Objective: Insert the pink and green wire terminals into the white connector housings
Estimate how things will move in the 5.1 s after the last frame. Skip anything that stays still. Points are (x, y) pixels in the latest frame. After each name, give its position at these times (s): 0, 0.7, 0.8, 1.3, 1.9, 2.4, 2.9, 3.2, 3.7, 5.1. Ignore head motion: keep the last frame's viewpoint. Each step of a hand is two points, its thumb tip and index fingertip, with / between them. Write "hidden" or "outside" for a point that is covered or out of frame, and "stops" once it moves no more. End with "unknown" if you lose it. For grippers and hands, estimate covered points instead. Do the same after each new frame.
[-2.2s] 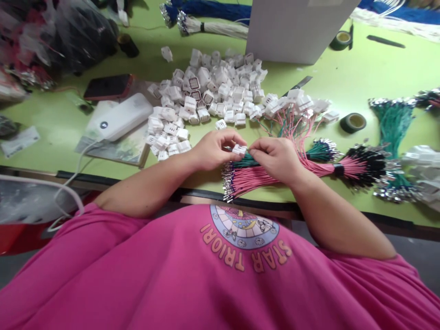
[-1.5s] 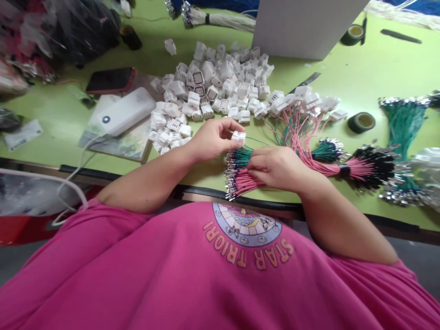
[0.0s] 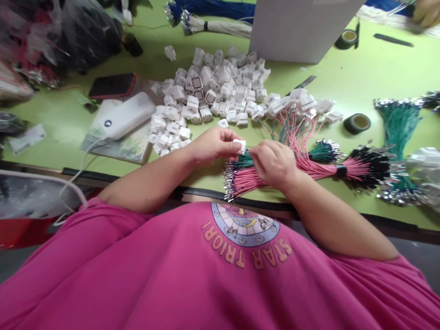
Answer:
white connector housing: (240, 146) (240, 146) (241, 148) (333, 87) hidden hidden hidden hidden hidden hidden
white connector housing: hidden hidden hidden hidden hidden hidden (233, 127) (238, 136) stops
green wire: hidden hidden hidden hidden hidden (246, 147) (244, 147) (256, 141) (253, 142) (250, 145)
left hand: (250, 149)/(242, 147) (249, 155)/(242, 145) (249, 156)/(242, 147) (210, 122)/(203, 105) (192, 147)/(185, 120) (214, 138)/(212, 130) (231, 132)/(235, 126) (240, 124)/(244, 131) (246, 136)/(242, 135) (245, 142)/(241, 133)
right hand: (251, 151)/(249, 159) (251, 152)/(247, 160) (250, 153)/(247, 162) (329, 104)/(321, 110) (251, 154)/(247, 151) (256, 150)/(249, 152) (250, 151)/(246, 153) (261, 144)/(259, 151) (260, 146)/(256, 154) (256, 149)/(251, 153)

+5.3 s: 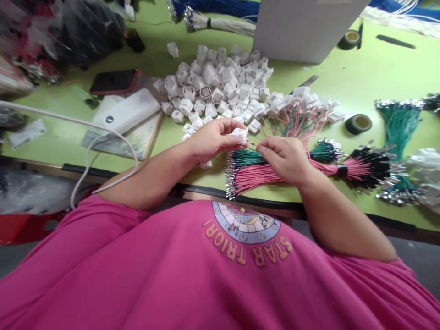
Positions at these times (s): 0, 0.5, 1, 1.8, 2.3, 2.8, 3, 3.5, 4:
white connector housing: (241, 135) (241, 138) (240, 140) (241, 142) (244, 147) (304, 109) (329, 94) hidden hidden
white connector housing: hidden hidden hidden hidden hidden hidden hidden (226, 126) (238, 138)
left hand: (245, 140)/(242, 131) (247, 146)/(243, 135) (245, 150)/(240, 136) (245, 153)/(241, 140) (252, 157)/(245, 143) (223, 133)/(221, 127) (223, 152)/(222, 143) (231, 141)/(232, 124) (243, 146)/(246, 135)
right hand: (259, 148)/(256, 154) (258, 151)/(253, 155) (255, 150)/(250, 155) (255, 151)/(250, 156) (252, 153)/(248, 159) unknown

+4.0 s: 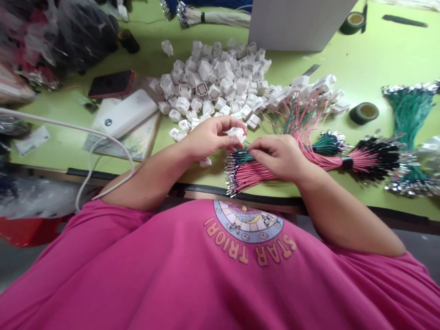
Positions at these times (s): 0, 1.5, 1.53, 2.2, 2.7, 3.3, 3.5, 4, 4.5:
white connector housing: (236, 135) (242, 142) (241, 142) (239, 138) (239, 137) (239, 137) (241, 141) (241, 142) (322, 107)
green wire: (246, 148) (250, 145) (250, 145) (259, 143) (255, 139) hidden hidden hidden hidden
pink wire: hidden hidden hidden (252, 169) (255, 143) (252, 141) (252, 144) (251, 146) (311, 126)
left hand: (241, 143)/(244, 131) (247, 154)/(245, 142) (247, 154)/(245, 142) (244, 145)/(244, 135) (245, 142)/(244, 133) (248, 142)/(243, 137) (253, 146)/(245, 142) (254, 147)/(245, 141) (212, 127)/(212, 112)
right hand: (255, 150)/(249, 152) (251, 147)/(250, 152) (251, 147)/(250, 153) (255, 170)/(256, 177) (260, 144)/(257, 149) (258, 145)/(260, 156) (255, 148)/(257, 158) (254, 148)/(252, 153) (334, 114)/(334, 113)

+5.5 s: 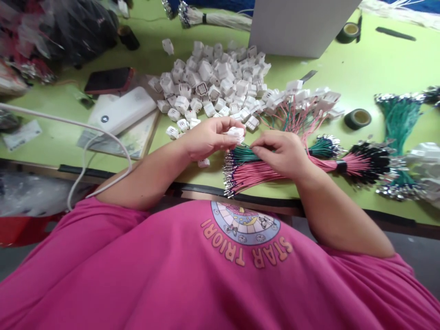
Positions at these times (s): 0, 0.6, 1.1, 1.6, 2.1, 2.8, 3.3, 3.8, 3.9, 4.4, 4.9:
white connector housing: (236, 134) (236, 136) (239, 138) (241, 141) (236, 135) (237, 137) (238, 138) (272, 114) (335, 81) hidden hidden
green wire: (248, 146) (252, 139) (251, 139) (249, 143) (258, 140) (252, 136) hidden hidden hidden hidden hidden
pink wire: hidden hidden hidden hidden (242, 173) (253, 141) (249, 145) (281, 130) (322, 114) hidden hidden
left hand: (240, 143)/(242, 132) (241, 143)/(245, 131) (250, 149)/(245, 135) (248, 152)/(247, 138) (240, 144)/(242, 132) (242, 144)/(243, 133) (246, 150)/(244, 136) (229, 132)/(230, 120) (212, 122)/(213, 111) (201, 125)/(201, 122) (226, 112)/(229, 117)
right hand: (254, 148)/(249, 153) (261, 142)/(254, 149) (255, 142)/(250, 147) (252, 144)/(247, 150) (247, 174)/(249, 180) (259, 145)/(254, 145) (254, 149)/(252, 156) (283, 126)/(280, 130) (334, 105)/(325, 105) (324, 105)/(315, 117) (256, 147)/(251, 151)

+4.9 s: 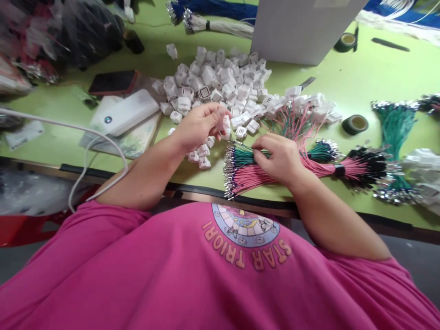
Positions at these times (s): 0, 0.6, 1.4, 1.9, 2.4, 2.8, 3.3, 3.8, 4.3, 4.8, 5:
white connector housing: (225, 124) (239, 141) (237, 140) (237, 142) (237, 143) (238, 142) (238, 143) (243, 149) (253, 143) (339, 110) hidden
green wire: (247, 148) (250, 144) (250, 145) (258, 147) (258, 147) (250, 143) (250, 145) hidden hidden hidden hidden
pink wire: hidden hidden hidden hidden (244, 174) (249, 150) (250, 150) (251, 153) (282, 144) (320, 133) hidden
left hand: (228, 115)/(230, 121) (246, 148)/(247, 138) (241, 149)/(242, 139) (242, 149)/(243, 138) (242, 150)/(242, 139) (246, 149)/(242, 138) (245, 152)/(244, 140) (245, 160)/(245, 146) (255, 175)/(253, 160) (246, 187)/(242, 187) (246, 180)/(245, 182)
right hand: (256, 150)/(252, 154) (257, 147)/(253, 155) (252, 159)/(249, 162) (246, 176)/(247, 181) (248, 178)/(248, 184) (253, 152)/(249, 156) (255, 154)/(254, 163) (249, 156)/(251, 165) (257, 144)/(258, 152) (314, 114)/(307, 111) (298, 127)/(288, 120)

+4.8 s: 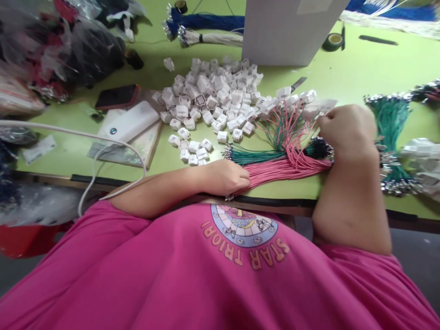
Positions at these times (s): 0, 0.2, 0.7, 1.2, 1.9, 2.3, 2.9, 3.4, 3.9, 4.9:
white connector housing: hidden hidden (224, 136) (222, 133) (233, 140) (233, 141) (238, 146) (235, 141) (237, 143) (238, 146)
left hand: (245, 186)/(241, 186) (244, 180)/(244, 181) (220, 140)/(230, 133) (224, 139)/(227, 130) (240, 154)/(235, 135) (244, 152)/(236, 136) (245, 157)/(241, 145) (245, 150)/(239, 137) (244, 152)/(239, 142) (247, 154)/(242, 143)
right hand: (303, 112)/(297, 110) (288, 125)/(279, 119) (249, 152)/(243, 151) (253, 151)/(248, 153) (254, 144)/(252, 150) (253, 145)/(250, 151) (248, 147)/(246, 153) (251, 149)/(245, 152) (248, 151)/(249, 161) (252, 151)/(251, 159)

